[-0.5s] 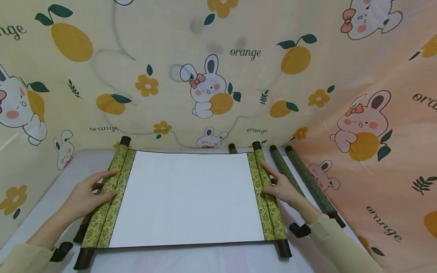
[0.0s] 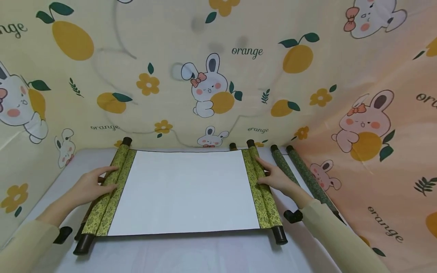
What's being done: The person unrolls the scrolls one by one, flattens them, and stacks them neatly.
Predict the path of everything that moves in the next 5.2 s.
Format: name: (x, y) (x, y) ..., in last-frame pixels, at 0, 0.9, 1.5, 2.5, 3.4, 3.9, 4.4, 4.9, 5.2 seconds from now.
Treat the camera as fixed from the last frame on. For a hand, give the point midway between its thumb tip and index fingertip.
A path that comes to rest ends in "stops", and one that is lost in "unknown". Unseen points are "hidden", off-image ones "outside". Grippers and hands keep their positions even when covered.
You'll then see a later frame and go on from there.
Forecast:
left hand: (122, 176) (126, 174) (128, 177) (130, 177) (197, 150) (255, 164) (295, 179) (310, 186) (307, 189)
right hand: (260, 168) (251, 166) (251, 167) (255, 171) (299, 162) (315, 172) (317, 178) (317, 181) (317, 182)

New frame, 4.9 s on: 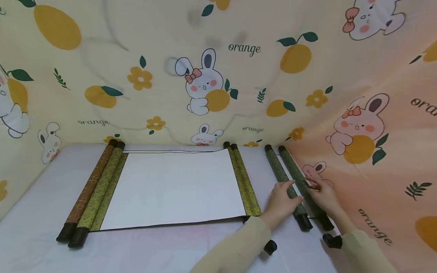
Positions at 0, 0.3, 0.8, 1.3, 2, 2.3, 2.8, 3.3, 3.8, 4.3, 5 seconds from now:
dark green patterned scroll: (295, 184) (294, 184) (292, 184) (291, 183) (294, 180) (294, 171) (278, 156) (234, 154) (197, 166) (190, 174) (188, 178)
left hand: (303, 188) (300, 190) (297, 192) (297, 192) (298, 190) (296, 185) (273, 175) (226, 174) (194, 175) (190, 173) (185, 172)
right hand: (310, 182) (310, 183) (304, 185) (301, 183) (306, 181) (306, 175) (289, 165) (245, 165) (211, 176) (203, 182) (206, 181)

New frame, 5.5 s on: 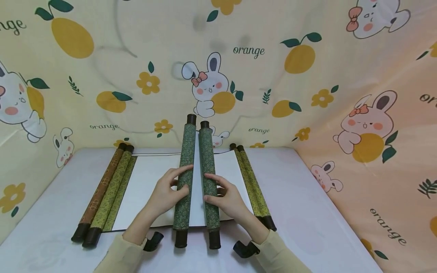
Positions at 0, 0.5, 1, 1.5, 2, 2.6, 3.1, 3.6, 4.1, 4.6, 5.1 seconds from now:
left hand: (194, 176) (195, 177) (190, 175) (184, 174) (188, 173) (176, 174) (171, 173) (177, 174) (166, 174) (160, 175) (162, 176)
right hand: (209, 185) (212, 184) (219, 180) (224, 180) (221, 179) (225, 178) (235, 175) (231, 175) (235, 175) (239, 177) (235, 178)

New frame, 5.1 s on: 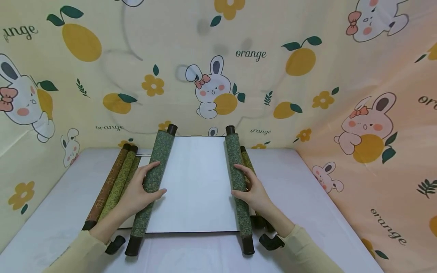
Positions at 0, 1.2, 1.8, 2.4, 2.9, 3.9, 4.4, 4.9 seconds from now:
left hand: (166, 175) (153, 174) (146, 173) (144, 174) (144, 173) (141, 176) (136, 173) (134, 174)
right hand: (237, 178) (247, 178) (250, 175) (252, 175) (256, 173) (257, 175) (264, 173) (270, 173)

